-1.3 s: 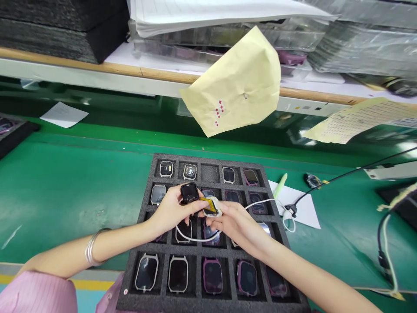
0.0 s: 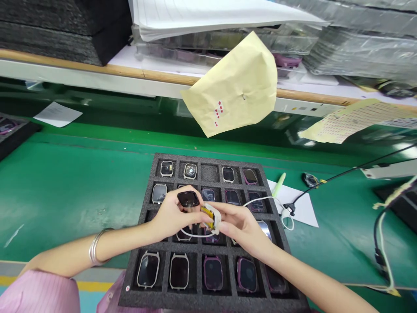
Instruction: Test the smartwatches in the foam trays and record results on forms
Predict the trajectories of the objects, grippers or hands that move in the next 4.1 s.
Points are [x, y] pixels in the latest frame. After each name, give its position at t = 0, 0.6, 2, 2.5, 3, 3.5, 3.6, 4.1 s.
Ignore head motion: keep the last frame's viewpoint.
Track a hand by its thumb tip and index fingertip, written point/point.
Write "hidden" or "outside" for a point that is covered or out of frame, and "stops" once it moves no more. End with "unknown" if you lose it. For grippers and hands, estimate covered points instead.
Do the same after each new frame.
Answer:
silver smartwatch with yellow internals: [211, 217] [214, 225] [203, 206] [204, 209] [204, 208] [201, 199] [201, 199] [204, 207]
black charging dock with white cable: [188, 199] [200, 196] [197, 208] [199, 211] [199, 210] [197, 204] [198, 204] [200, 211]
left hand: [213, 220]/[201, 204] [220, 224]/[209, 199] [213, 214]/[204, 214] [212, 217]/[206, 216] [213, 212]/[205, 219] [203, 196]/[203, 214] [202, 195]/[203, 210] [209, 208]/[211, 214]
right hand: [217, 224]/[206, 203] [229, 224]/[204, 219] [208, 214]/[196, 196] [207, 216]/[201, 195] [206, 220]/[200, 195] [200, 211]/[196, 188] [201, 208]/[195, 188] [211, 199]/[198, 194]

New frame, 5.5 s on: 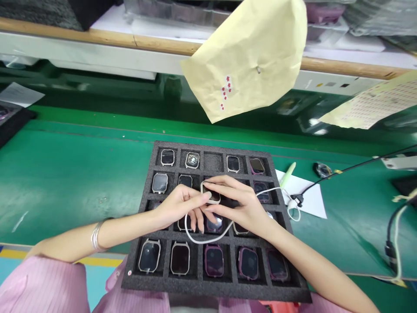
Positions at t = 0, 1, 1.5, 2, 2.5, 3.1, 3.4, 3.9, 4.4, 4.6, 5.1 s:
silver smartwatch with yellow internals: [210, 193] [207, 205] [208, 217] [206, 196] [207, 201] [206, 202] [206, 210] [206, 209] [206, 202] [206, 201] [208, 215]
black charging dock with white cable: [207, 198] [203, 208] [203, 218] [202, 201] [203, 205] [202, 206] [202, 211] [202, 211] [202, 205] [202, 204] [204, 217]
left hand: [212, 194]/[215, 217] [216, 218]/[210, 222] [212, 234]/[211, 237] [213, 205]/[208, 200] [209, 204]/[202, 204] [210, 206]/[204, 204] [209, 211]/[205, 210] [209, 212]/[205, 207] [209, 204]/[203, 203] [209, 203]/[207, 203] [208, 221]/[208, 215]
right hand: [209, 208]/[203, 185] [210, 225]/[204, 194] [220, 232]/[207, 208] [208, 212]/[204, 184] [209, 213]/[201, 190] [208, 215]/[199, 190] [217, 213]/[202, 195] [210, 228]/[203, 197] [205, 219]/[201, 188] [205, 215]/[202, 187] [217, 228]/[206, 199]

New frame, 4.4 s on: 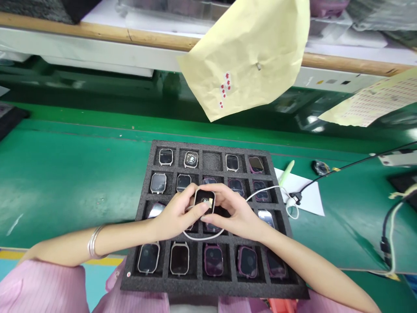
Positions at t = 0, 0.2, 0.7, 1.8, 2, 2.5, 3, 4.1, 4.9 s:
silver smartwatch with yellow internals: [205, 202] [205, 201] [208, 215] [206, 202] [207, 204] [206, 205] [208, 201] [211, 187] [215, 159]
black charging dock with white cable: [201, 205] [201, 204] [203, 217] [202, 205] [203, 207] [202, 208] [203, 205] [210, 196] [211, 195]
left hand: [208, 204]/[202, 202] [208, 203]/[206, 203] [207, 221]/[207, 215] [210, 208]/[204, 204] [207, 208]/[206, 207] [208, 213]/[207, 205] [215, 220]/[210, 202] [209, 195]/[214, 206] [213, 210]/[213, 203]
right hand: [204, 219]/[200, 188] [204, 215]/[200, 187] [216, 229]/[205, 199] [206, 212]/[201, 186] [213, 214]/[202, 189] [210, 223]/[202, 186] [206, 214]/[204, 185] [208, 177]/[208, 185] [216, 166]/[214, 150]

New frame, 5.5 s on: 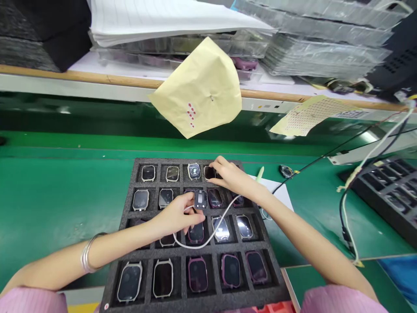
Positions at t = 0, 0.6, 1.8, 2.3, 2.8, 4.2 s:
silver smartwatch: [210, 172] [211, 172] [193, 201] [191, 207] [192, 208] [213, 172]
black charging dock with white cable: [200, 199] [198, 195] [190, 203] [187, 209] [188, 211] [198, 204]
left hand: [208, 217]/[204, 207] [204, 212]/[201, 205] [203, 204]/[198, 208] [196, 212]/[193, 213] [198, 214]/[196, 212] [197, 197]/[208, 202]
right hand: [210, 178]/[210, 169] [210, 178]/[208, 170] [195, 211]/[190, 193] [188, 218]/[188, 198] [192, 218]/[188, 197] [239, 179]/[228, 169]

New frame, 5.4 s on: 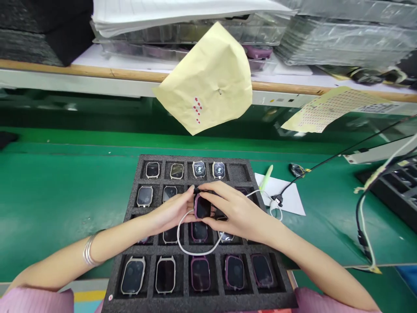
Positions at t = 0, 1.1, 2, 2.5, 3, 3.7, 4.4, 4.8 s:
purple smartwatch: [203, 206] [199, 212] [201, 215] [240, 173] stops
purple smartwatch: [244, 197] [244, 197] [244, 197] [244, 197] [245, 200] [226, 222] [202, 219] [199, 209]
black charging dock with white cable: [197, 196] [196, 211] [197, 214] [204, 217] [206, 218] [205, 214] [198, 220] [196, 210]
left hand: [196, 186]/[212, 203] [209, 215]/[212, 213] [210, 221]/[209, 217] [213, 226]/[215, 222] [211, 216]/[218, 223] [203, 198]/[219, 220] [213, 226]/[210, 222] [209, 215]/[209, 211]
right hand: [206, 215]/[198, 200] [199, 223]/[194, 199] [200, 224]/[197, 204] [245, 179]/[241, 163] [258, 207]/[247, 193] [230, 230]/[224, 204] [200, 231]/[199, 209] [197, 222]/[196, 200]

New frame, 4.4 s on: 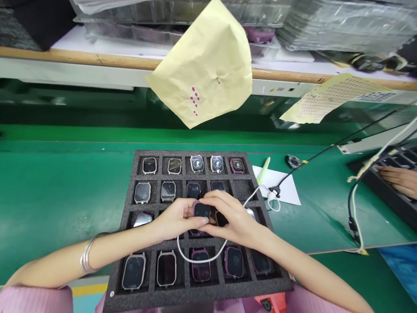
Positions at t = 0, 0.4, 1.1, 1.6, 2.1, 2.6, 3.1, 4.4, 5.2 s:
purple smartwatch: [202, 213] [199, 203] [196, 200] [222, 205] [229, 198] [236, 193] [242, 187] stops
purple smartwatch: [218, 186] [218, 186] [218, 186] [218, 186] [218, 186] [220, 194] [202, 214] [198, 211] [200, 210]
black charging dock with white cable: [198, 214] [196, 205] [193, 202] [204, 209] [204, 217] [203, 218] [196, 206] [194, 212] [195, 213]
left hand: [213, 220]/[210, 215] [209, 209]/[209, 205] [206, 205]/[207, 198] [214, 219]/[216, 210] [210, 218]/[212, 215] [208, 221]/[212, 218] [205, 204]/[210, 211] [207, 217]/[210, 216] [205, 216]/[213, 212]
right hand: [201, 225]/[199, 203] [197, 216]/[195, 194] [195, 212]/[192, 190] [220, 211]/[219, 190] [236, 201]/[230, 188] [220, 202]/[221, 187] [205, 220]/[198, 202] [198, 226]/[193, 198] [202, 223]/[194, 196]

